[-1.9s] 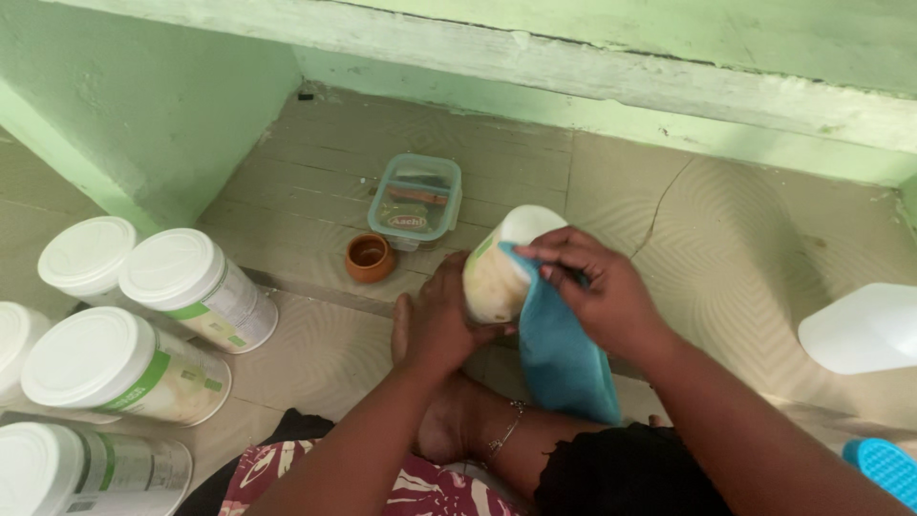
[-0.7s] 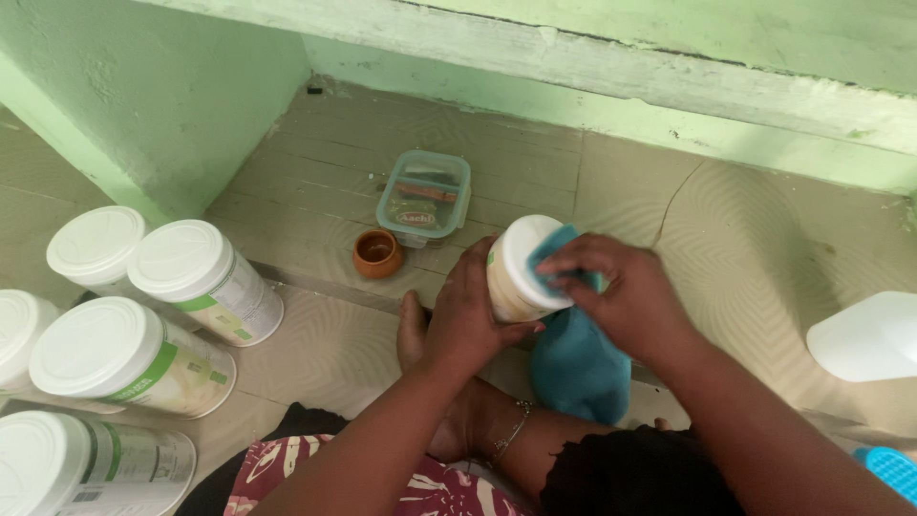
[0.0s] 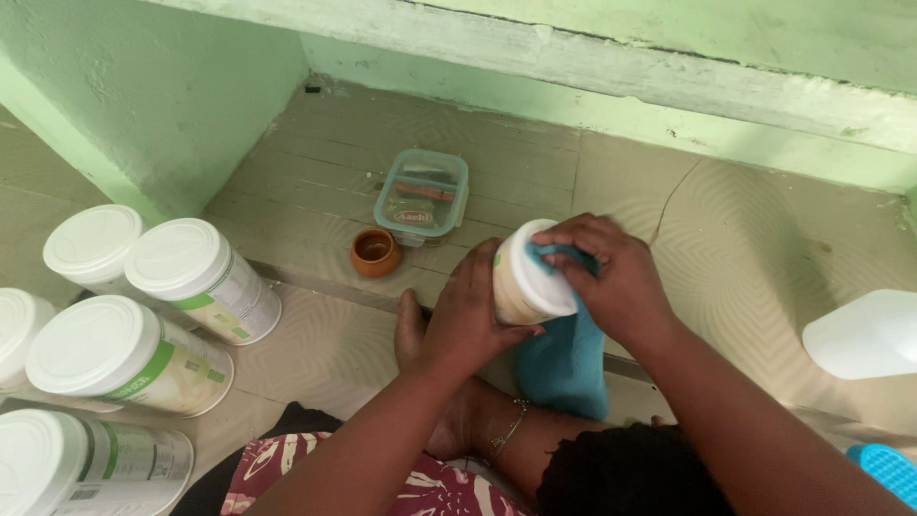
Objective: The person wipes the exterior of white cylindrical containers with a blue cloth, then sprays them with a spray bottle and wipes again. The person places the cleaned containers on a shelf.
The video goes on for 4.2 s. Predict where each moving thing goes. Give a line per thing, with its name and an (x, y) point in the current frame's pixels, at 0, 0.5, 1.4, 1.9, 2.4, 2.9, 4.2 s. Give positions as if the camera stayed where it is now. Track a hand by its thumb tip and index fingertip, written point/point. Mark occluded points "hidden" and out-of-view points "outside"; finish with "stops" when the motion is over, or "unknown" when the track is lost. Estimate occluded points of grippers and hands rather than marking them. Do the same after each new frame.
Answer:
white cylindrical container with green label: (530, 274) (525, 278) (526, 268) (541, 291) (523, 264) (529, 271) (530, 266)
blue cloth: (562, 351) (560, 350) (572, 350) (582, 359) (570, 350) (562, 349) (577, 338)
left hand: (539, 334)/(498, 239) (540, 332)/(506, 238) (536, 329)/(490, 233) (547, 344)/(517, 245) (532, 324)/(481, 231) (532, 329)/(497, 231) (530, 330)/(496, 228)
right hand: (557, 262)/(539, 240) (556, 273)/(537, 257) (583, 292)/(559, 281) (574, 260)/(552, 248) (581, 282)/(559, 267) (560, 249)/(541, 236) (605, 251)/(599, 237)

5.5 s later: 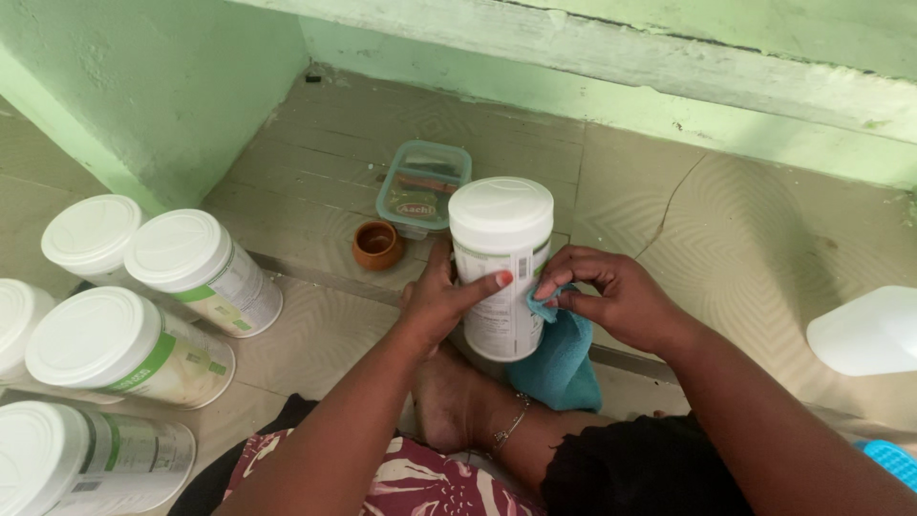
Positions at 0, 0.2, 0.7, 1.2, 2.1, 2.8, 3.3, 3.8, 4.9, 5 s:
white cylindrical container with green label: (502, 267) (496, 251) (510, 269) (530, 276) (526, 272) (555, 298) (558, 285) (535, 270) (507, 268) (517, 247)
blue cloth: (556, 358) (552, 357) (632, 295) (586, 362) (582, 345) (594, 362) (591, 354) (574, 356) hidden hidden
left hand: (503, 280)/(460, 238) (516, 302)/(468, 226) (530, 316)/(474, 231) (552, 331)/(504, 236) (547, 324)/(498, 225) (564, 349)/(525, 240) (564, 345)/(526, 238) (557, 327)/(505, 226) (385, 224)/(498, 205) (371, 190)/(497, 183)
right hand: (557, 304)/(542, 297) (557, 313)/(539, 307) (715, 200)/(707, 190) (557, 299)/(540, 287) (587, 295)/(559, 286) (574, 278)/(543, 266) (597, 254)/(573, 239) (567, 287)/(543, 276) (606, 369)/(545, 196) (630, 386)/(561, 187)

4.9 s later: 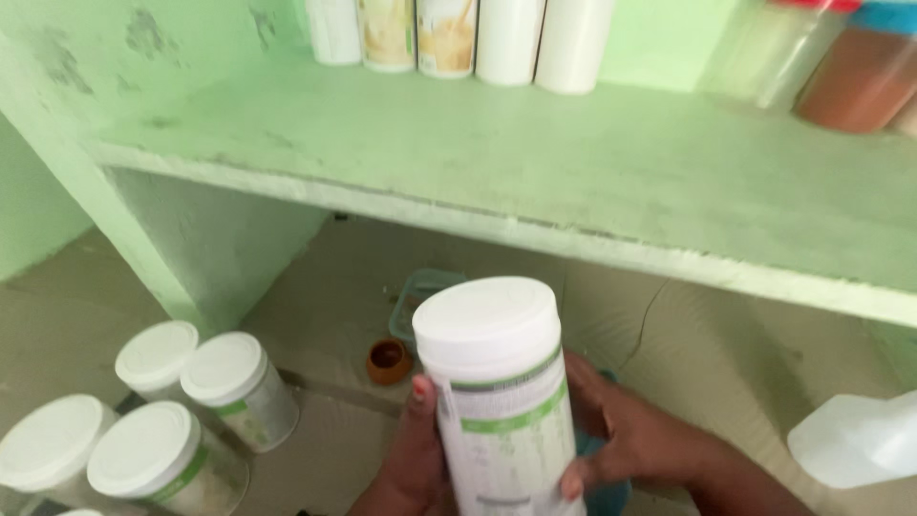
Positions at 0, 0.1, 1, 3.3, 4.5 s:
white cylindrical container with green label: (499, 401) (504, 391) (510, 47) (292, 9) (283, 3)
left hand: (413, 372)/(492, 347) (408, 357)/(491, 336) (532, 158)/(421, 25) (318, 72)/(245, 32) (306, 65)/(284, 58)
right hand: (566, 485)/(526, 342) (575, 499)/(535, 341) (662, 131)/(665, 104) unknown

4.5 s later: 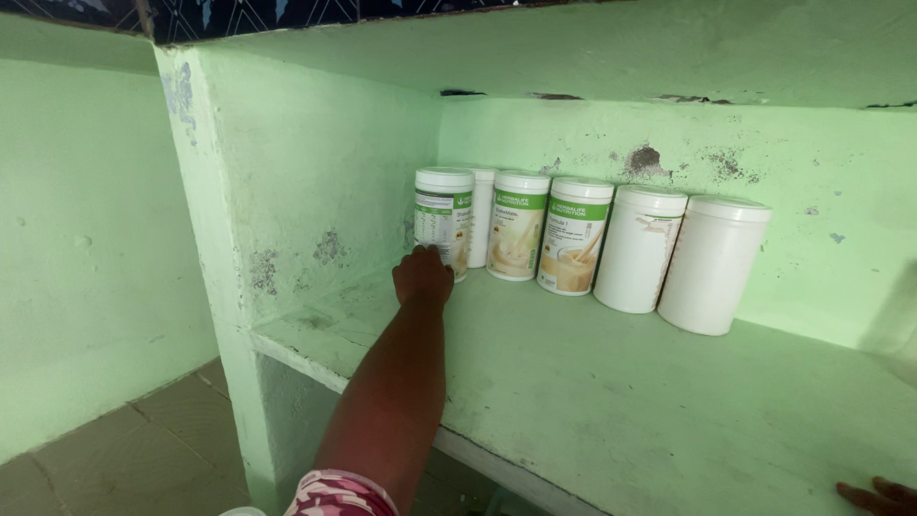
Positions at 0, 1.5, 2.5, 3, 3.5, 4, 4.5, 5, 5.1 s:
left hand: (449, 268)/(431, 261) (624, 465)/(615, 423) outside/(545, 506) outside outside outside outside outside outside
right hand: (836, 513)/(818, 495) outside outside outside outside outside outside outside outside

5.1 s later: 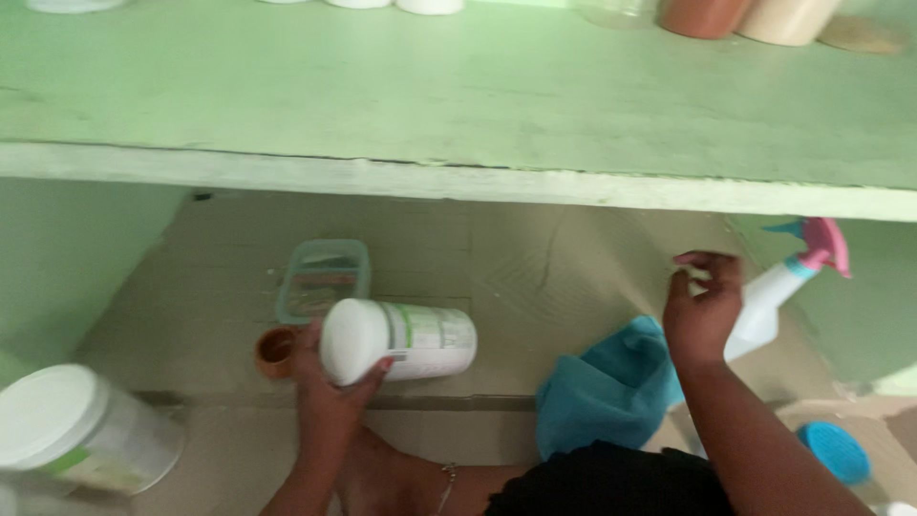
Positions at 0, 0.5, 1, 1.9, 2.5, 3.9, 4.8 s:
white cylindrical container with green label: (398, 341) (397, 342) (381, 346) (377, 341) (389, 347) stops
white spray bottle with pink trigger: (757, 312) (733, 302) (707, 319) (512, 395) (562, 390) (582, 396) (589, 394)
left hand: (387, 362)/(316, 322) (368, 366)/(298, 327) (355, 374)/(286, 332) (375, 381)/(305, 329) (376, 403)/(313, 341) (388, 389)/(318, 336) (389, 395)/(314, 335)
right hand: (683, 280)/(687, 267) (751, 257)/(821, 242) (653, 266)/(669, 245) (427, 398)/(407, 355) (453, 366)/(453, 339) (474, 349)/(476, 319) (479, 344)/(481, 315)

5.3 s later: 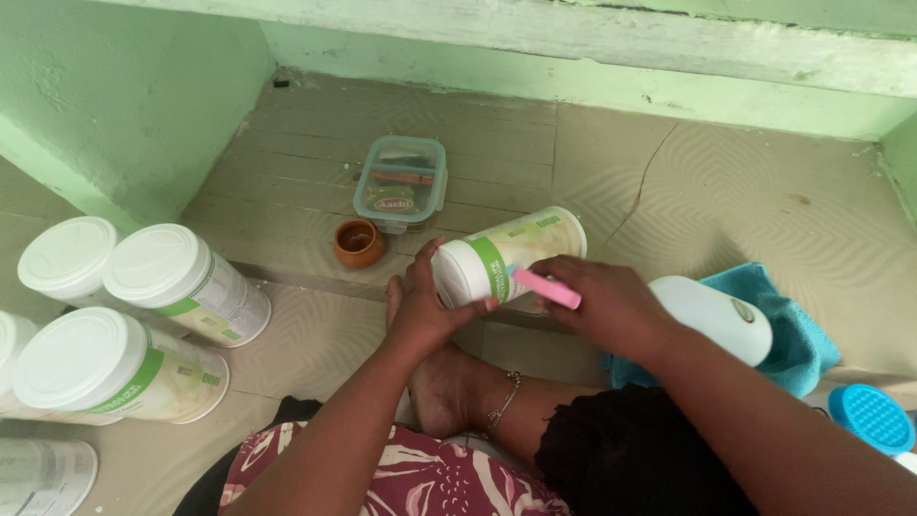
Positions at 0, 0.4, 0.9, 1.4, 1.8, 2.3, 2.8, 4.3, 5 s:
white cylindrical container with green label: (509, 258) (502, 253) (507, 258) (509, 259) (524, 262) (478, 253) (470, 248) (490, 272) (481, 249)
white spray bottle with pink trigger: (702, 318) (761, 315) (701, 313) (761, 319) (730, 310) (703, 332) (706, 335) (756, 319) (795, 258)
left hand: (492, 308)/(434, 237) (484, 301)/(424, 235) (487, 297)/(434, 240) (489, 317)/(438, 238) (494, 330)/(470, 236) (404, 250)/(400, 231) (377, 240)/(411, 241) (525, 329)/(490, 229) (504, 295)/(434, 213)
right hand: (544, 307)/(538, 271) (594, 266)/(598, 238) (539, 308)/(532, 273) (588, 271)/(592, 242) (558, 293)/(554, 258) (605, 265)/(607, 237) (602, 264)/(600, 246) (566, 281)/(572, 246) (783, 171)/(780, 121)

